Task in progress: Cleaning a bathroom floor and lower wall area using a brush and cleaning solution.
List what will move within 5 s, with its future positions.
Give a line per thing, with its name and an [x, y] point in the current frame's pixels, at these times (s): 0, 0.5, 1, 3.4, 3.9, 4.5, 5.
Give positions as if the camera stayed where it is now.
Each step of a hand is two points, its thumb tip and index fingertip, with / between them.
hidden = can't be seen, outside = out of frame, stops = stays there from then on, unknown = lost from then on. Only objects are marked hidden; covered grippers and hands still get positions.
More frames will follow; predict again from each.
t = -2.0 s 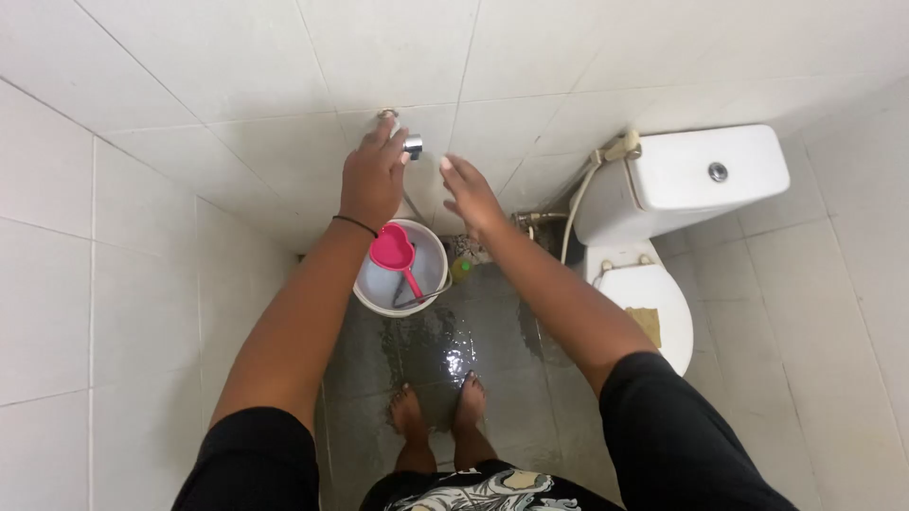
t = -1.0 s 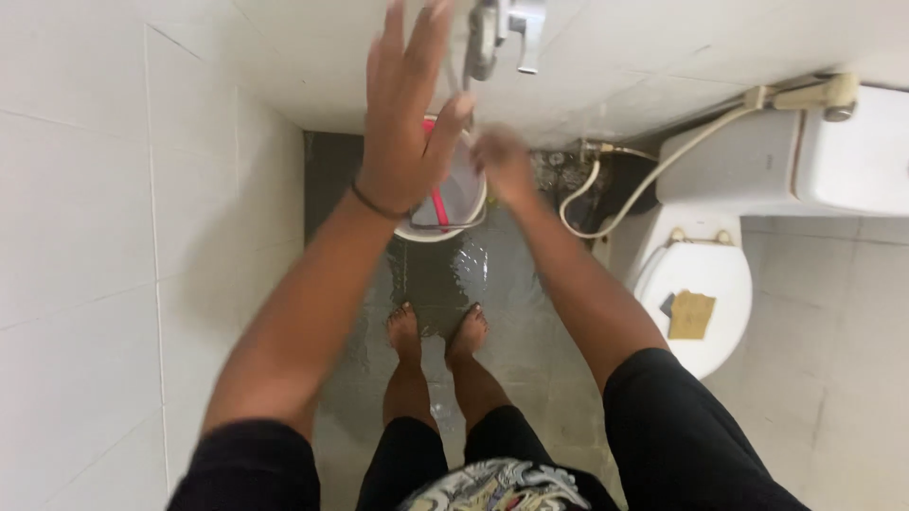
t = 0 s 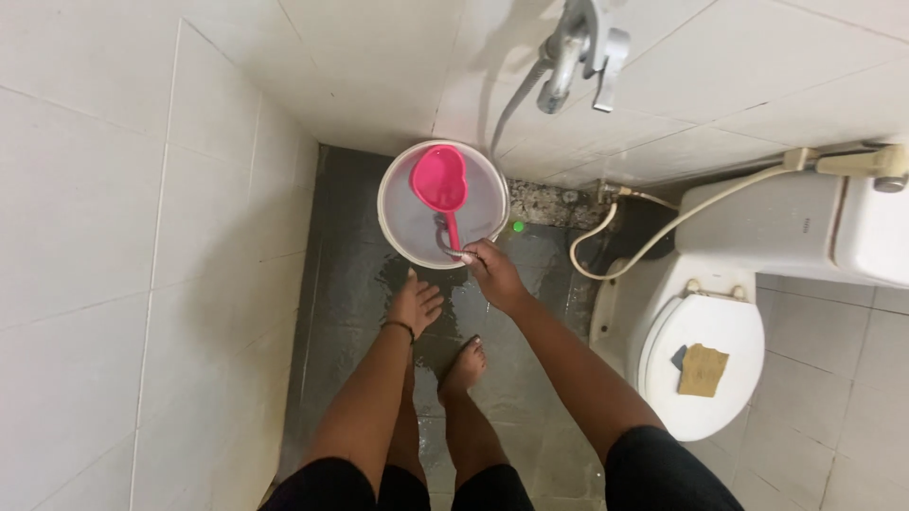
white plastic bucket: [442, 203] [442, 203] [442, 203] [442, 203] [442, 203] [402, 227] [409, 225]
chrome shower head with metal hose: [446, 238] [447, 295] [462, 297] hidden [649, 119] hidden hidden
left hand: [411, 271]/[428, 282] [443, 258]/[449, 262] [501, 477]/[510, 472] unknown
right hand: [465, 257]/[465, 253] [497, 367]/[487, 361] [474, 291]/[451, 304] unknown

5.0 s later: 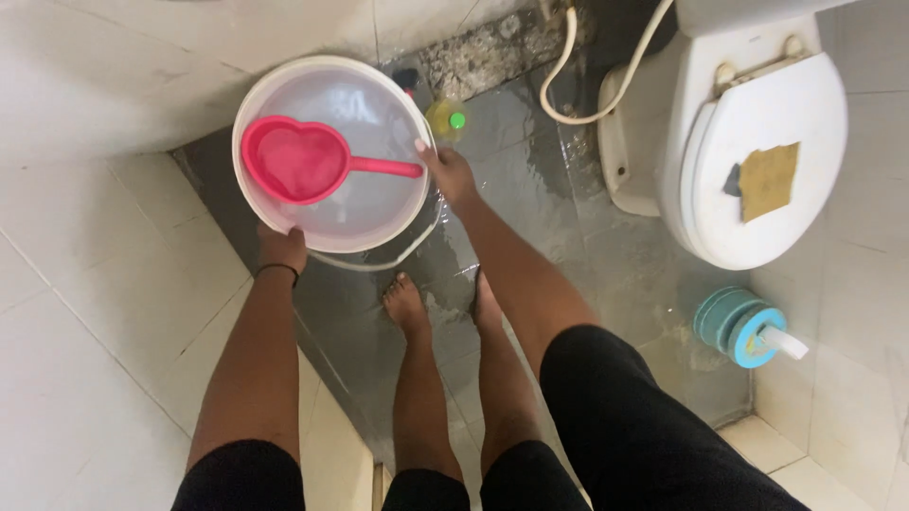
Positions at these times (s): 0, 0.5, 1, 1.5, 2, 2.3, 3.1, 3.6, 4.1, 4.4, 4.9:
white plastic bucket: [332, 155] [286, 130] [297, 143] [337, 208] [428, 267] [494, 286] [614, 299] [630, 312] [612, 304] [623, 306] [623, 306]
pink heart-shaped water dipper: [301, 160] [301, 160] [301, 160] [301, 160] [301, 160] [301, 160] [301, 160] [301, 160] [301, 160] [582, 315] [603, 312]
left hand: [295, 227]/[267, 224] [288, 243]/[287, 240] [302, 235]/[281, 237] [334, 276]/[300, 265] [372, 295]/[336, 272] [417, 301]/[409, 284] [508, 304]/[496, 298] [533, 324]/[518, 330] [544, 329]/[521, 318] [543, 340]/[517, 316] [465, 382]/[444, 375]
right hand: [418, 147]/[419, 151] [376, 194]/[368, 212] [368, 187]/[370, 214] [406, 238]/[404, 261] [491, 284]/[497, 307] [548, 302]/[550, 322] [677, 329]/[677, 347] [692, 347]/[689, 364] [657, 327]/[669, 314] [630, 313]/[628, 310] [625, 355]/[633, 355]

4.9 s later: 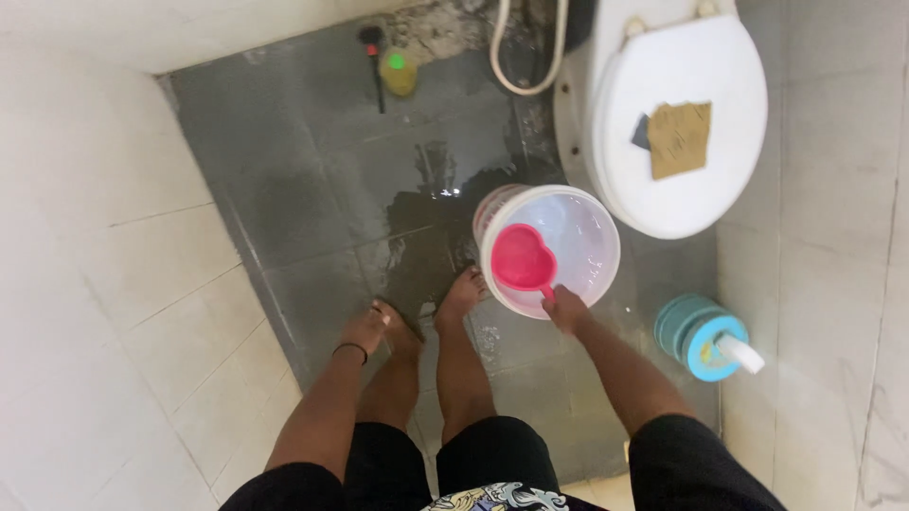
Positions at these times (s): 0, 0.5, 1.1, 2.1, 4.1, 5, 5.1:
pink heart-shaped water dipper: [523, 260] [477, 267] [51, 7] outside [440, 205] outside outside
left hand: [387, 318]/[372, 316] [312, 382]/[286, 380] outside outside unknown
right hand: [541, 300]/[552, 303] [515, 308]/[520, 307] [112, 26]/[129, 39] outside [473, 230]/[486, 237] outside outside

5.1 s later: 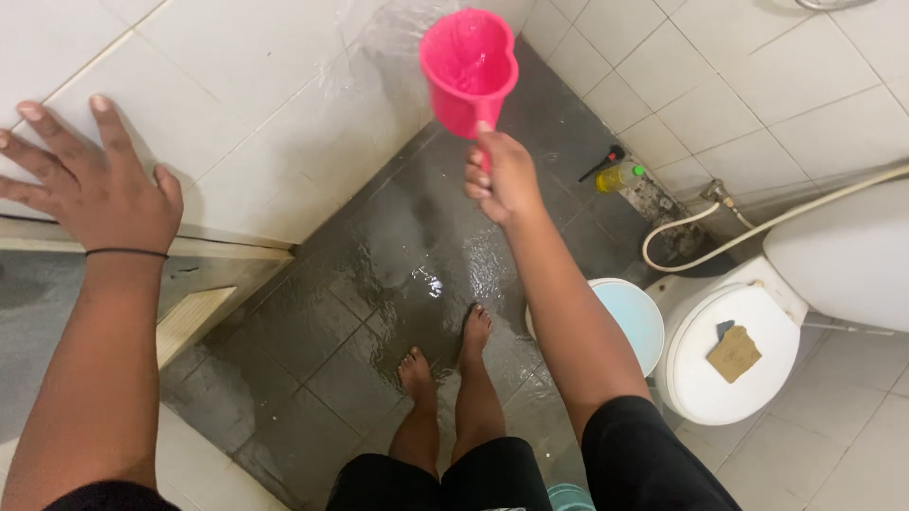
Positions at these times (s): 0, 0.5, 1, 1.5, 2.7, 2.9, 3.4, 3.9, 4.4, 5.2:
white plastic bucket: [614, 326] [614, 326] [614, 326] [614, 326] [614, 326] [614, 326] [614, 326] [614, 326] [553, 392] [544, 386]
pink heart-shaped water dipper: [469, 72] [486, 184] [405, 144] [417, 211] [667, 256] [714, 310] [620, 455] [589, 424] stops
clear rectangular plastic container: hidden hidden hidden [638, 353] hidden hidden hidden hidden hidden [618, 459]
left hand: [140, 191]/[102, 137] [165, 139]/[121, 74] [183, 128]/[121, 71] [202, 125]/[123, 83] [446, 351]/[429, 356] [442, 349]/[420, 338] [457, 364]/[438, 346] [561, 398]/[546, 385] [528, 379]/[520, 375] [537, 381]/[530, 378]
right hand: [484, 133]/[485, 150] [475, 180]/[476, 186] [468, 177]/[451, 172] [403, 215]/[412, 234] [712, 258]/[701, 261] [743, 300]/[730, 300] [648, 476]/[634, 466] outside [579, 455]/[578, 455] [596, 475]/[595, 471]

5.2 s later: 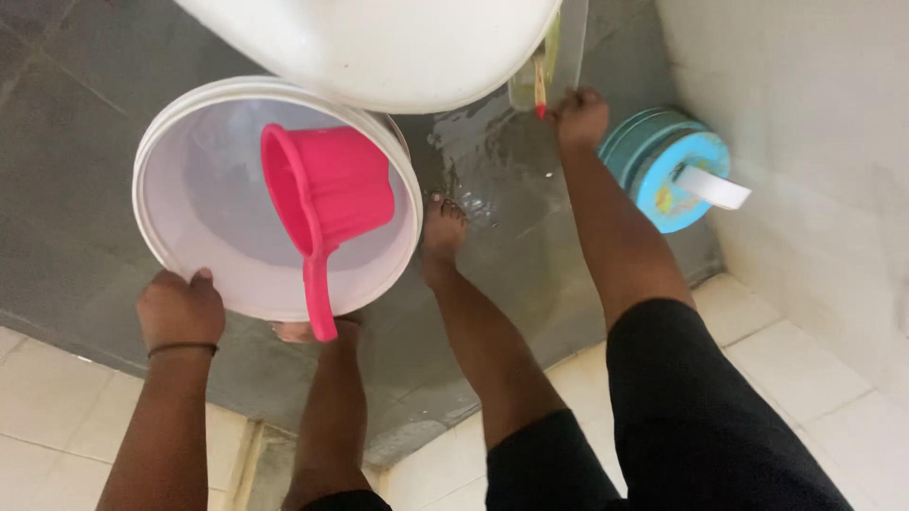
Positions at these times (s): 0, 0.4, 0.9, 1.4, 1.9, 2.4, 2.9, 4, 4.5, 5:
white plastic bucket: [278, 199] [305, 225] outside stops
clear rectangular plastic container: [548, 57] [636, 235] outside outside outside outside stops
left hand: [205, 272]/[190, 289] [245, 248]/[234, 236] [211, 449]/[224, 438] outside [10, 389]/[27, 372] outside outside outside outside outside
right hand: [570, 95]/[564, 92] [656, 262]/[647, 264] [629, 481]/[609, 448] outside outside outside outside outside outside outside

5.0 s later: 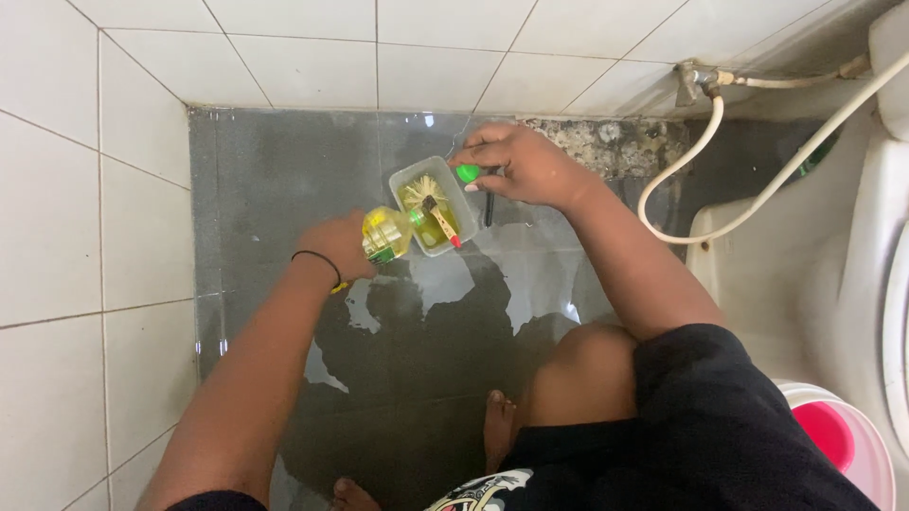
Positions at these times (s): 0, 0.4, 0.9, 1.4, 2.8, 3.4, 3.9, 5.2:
clear rectangular plastic container: [433, 206] [433, 206] [433, 206] [433, 206] [433, 206] [433, 206] [433, 206] [482, 192]
wooden paintbrush with red tip: [439, 217] [439, 217] [439, 217] [439, 217] [439, 217] [439, 217] [375, 176] [385, 112]
clear bottle of yellow cleaning liquid: [379, 237] [381, 237] [380, 237] [389, 228] [503, 157] [568, 157] [572, 137] [572, 137]
green bottle cap: [467, 172] [470, 174] [471, 174] [476, 173] [553, 114] [585, 100] [603, 92] [603, 92]
left hand: [370, 277]/[355, 231] [366, 275]/[356, 229] [367, 275]/[357, 230] [377, 265]/[360, 215] [480, 223]/[448, 135] [363, 337]/[337, 294] [343, 309]/[250, 318] [326, 290]/[234, 325]
right hand: [473, 191]/[452, 162] [474, 193]/[453, 164] [478, 190]/[454, 166] [482, 189]/[465, 162] [522, 118]/[547, 116] [595, 138]/[607, 120] [441, 209]/[436, 196] [486, 187]/[492, 180]

